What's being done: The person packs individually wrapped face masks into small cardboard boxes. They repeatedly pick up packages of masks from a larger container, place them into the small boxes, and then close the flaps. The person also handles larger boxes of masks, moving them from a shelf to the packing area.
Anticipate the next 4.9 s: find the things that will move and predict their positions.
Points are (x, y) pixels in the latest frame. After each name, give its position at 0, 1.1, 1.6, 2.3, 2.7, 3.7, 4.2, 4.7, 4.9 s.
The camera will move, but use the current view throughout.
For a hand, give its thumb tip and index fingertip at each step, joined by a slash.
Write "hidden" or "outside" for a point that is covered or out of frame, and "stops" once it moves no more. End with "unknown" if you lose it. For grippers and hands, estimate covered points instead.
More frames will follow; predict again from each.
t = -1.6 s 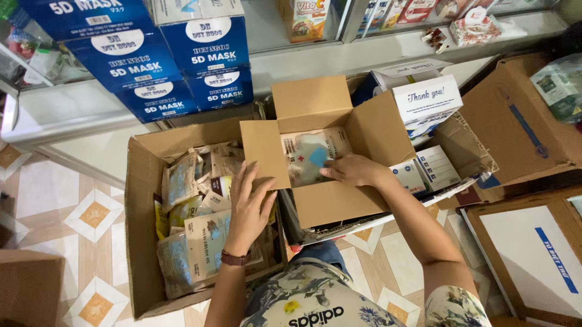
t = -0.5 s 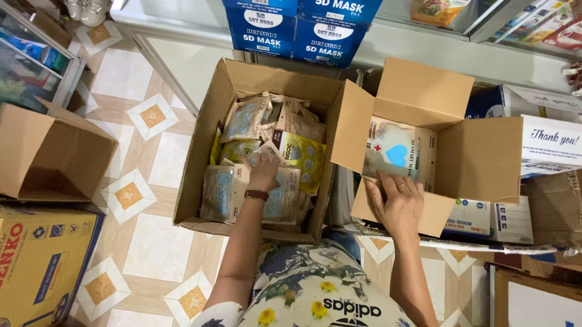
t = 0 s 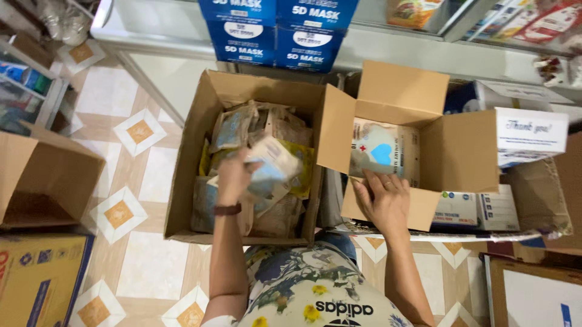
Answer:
beige mask packet with blue heart: (267, 167) (403, 154) (405, 138) (391, 150) (384, 151) stops
beige mask packet with blue heart: (233, 128) (233, 128) (233, 128) (233, 128) (233, 128) (228, 129) (224, 125) (286, 145) (331, 152)
left hand: (261, 162)/(252, 154) (386, 207)/(392, 207) (362, 204)/(362, 189) (360, 201)/(361, 187) (361, 200)/(363, 186) (259, 148)/(243, 134) (213, 130)/(192, 116) (253, 149)/(250, 131) (291, 156)/(289, 139)
right hand: (356, 183)/(366, 171) (418, 183)/(419, 167) (434, 149)/(433, 133) (417, 160)/(427, 132) (380, 169)/(380, 164) (355, 175)/(359, 171) (356, 175)/(361, 171) (341, 190)/(356, 161) (355, 213)/(352, 174)

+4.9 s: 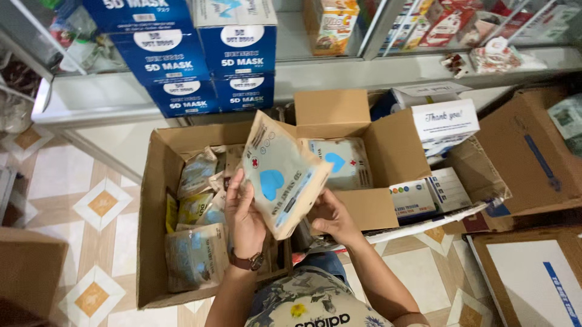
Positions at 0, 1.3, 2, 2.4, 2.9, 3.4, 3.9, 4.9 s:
beige mask packet with blue heart: (281, 174) (331, 156) (330, 160) stops
beige mask packet with blue heart: (197, 258) (197, 258) (197, 258) (197, 258) (192, 261) (200, 255) (223, 215) (297, 198)
left hand: (246, 188)/(241, 172) (287, 196)/(289, 188) (248, 187)/(250, 181) (214, 206)/(209, 198) (214, 242)/(210, 228) (217, 232)/(209, 221) (199, 193)/(195, 195) (242, 184)/(242, 179)
right hand: (316, 224)/(306, 190) (357, 140)/(365, 138) (332, 189)/(333, 171) (320, 192)/(323, 186) (319, 191)/(321, 186) (319, 192)/(321, 186) (318, 193)/(321, 186) (328, 217)/(325, 220)

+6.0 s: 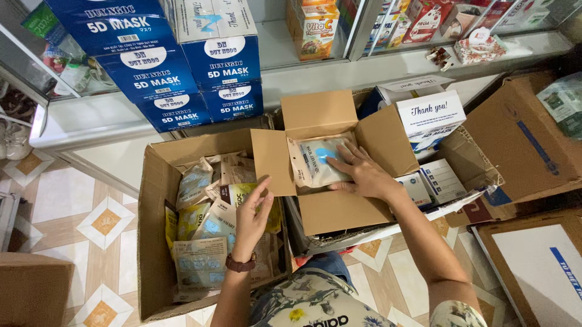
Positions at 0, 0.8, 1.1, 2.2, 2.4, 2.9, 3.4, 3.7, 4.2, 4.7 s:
beige mask packet with blue heart: (219, 223) (219, 223) (227, 230) (224, 206) (204, 205) (232, 193) (285, 208) (295, 201) (294, 201) (297, 197)
left hand: (271, 196)/(268, 178) (226, 185)/(218, 172) (218, 204)/(207, 194) (212, 207)/(207, 202) (186, 209)/(187, 199) (210, 205)/(208, 200) (256, 211)/(257, 195) (258, 209)/(262, 198) (259, 206)/(263, 196) (263, 204)/(264, 191)
right hand: (334, 191)/(326, 160) (318, 190)/(319, 172) (316, 189)/(317, 173) (313, 190)/(314, 175) (313, 191)/(315, 175) (316, 205)/(310, 188) (313, 230)/(307, 224) (316, 223)/(312, 223) (316, 222)/(310, 221) (320, 217)/(313, 217)

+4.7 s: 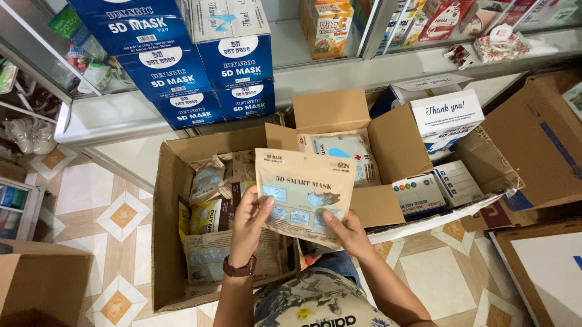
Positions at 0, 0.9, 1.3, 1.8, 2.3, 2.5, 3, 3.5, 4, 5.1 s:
beige mask packet with blue heart: (304, 195) (335, 225) (367, 144) (340, 156) (337, 159) stops
left hand: (270, 201)/(272, 189) (312, 215)/(332, 206) (299, 212)/(298, 193) (294, 207)/(290, 184) (294, 207)/(289, 184) (293, 207)/(289, 184) (295, 208)/(291, 185) stops
right hand: (327, 216)/(320, 217) (357, 211)/(357, 192) (398, 143)/(399, 136) (369, 155)/(374, 130) (358, 176)/(346, 155) (337, 188)/(334, 168) (327, 194)/(329, 172) stops

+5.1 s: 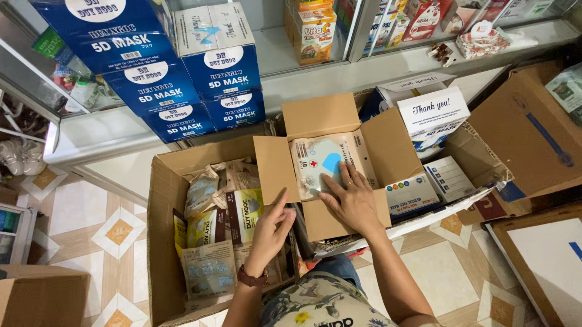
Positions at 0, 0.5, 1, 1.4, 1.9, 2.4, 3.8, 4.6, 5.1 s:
beige mask packet with blue heart: (210, 270) (210, 270) (210, 270) (210, 270) (210, 270) (207, 274) (288, 216) (368, 213) (417, 212)
left hand: (293, 214)/(286, 190) (294, 213)/(287, 189) (291, 211)/(284, 188) (198, 204)/(198, 198) (207, 239)/(201, 229) (208, 255)/(208, 252) (248, 237)/(253, 236) (326, 246)/(325, 243) (366, 247)/(377, 244)
right hand: (321, 195)/(325, 175) (321, 195)/(325, 175) (317, 191)/(317, 172) (335, 183)/(333, 176) (327, 184)/(324, 180) (326, 185)/(323, 181) (355, 209)/(317, 202) (414, 220)/(375, 181) (448, 233)/(423, 198)

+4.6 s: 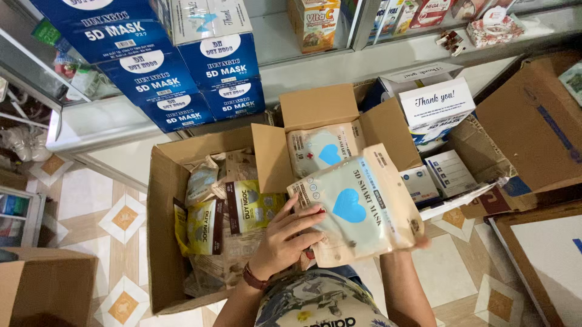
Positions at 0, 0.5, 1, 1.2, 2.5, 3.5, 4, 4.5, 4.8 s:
beige mask packet with blue heart: (356, 206) (404, 205) (444, 211) (454, 214) (489, 216) (345, 136) (336, 146) (338, 143) (330, 143)
left hand: (319, 238)/(318, 235) (359, 239)/(370, 237) (393, 242)/(401, 241) (397, 234)/(404, 236) (419, 232)/(425, 234) (348, 219)/(346, 205) (334, 219)/(334, 200) (335, 194)/(326, 167) (331, 195)/(320, 168)
right hand: (407, 213)/(370, 174) (443, 226)/(420, 191) (481, 237)/(456, 196) (487, 244)/(466, 198) (518, 265)/(497, 207) (381, 137)/(376, 134) (319, 130)/(309, 128) (329, 126)/(321, 115) (325, 181)/(314, 153)

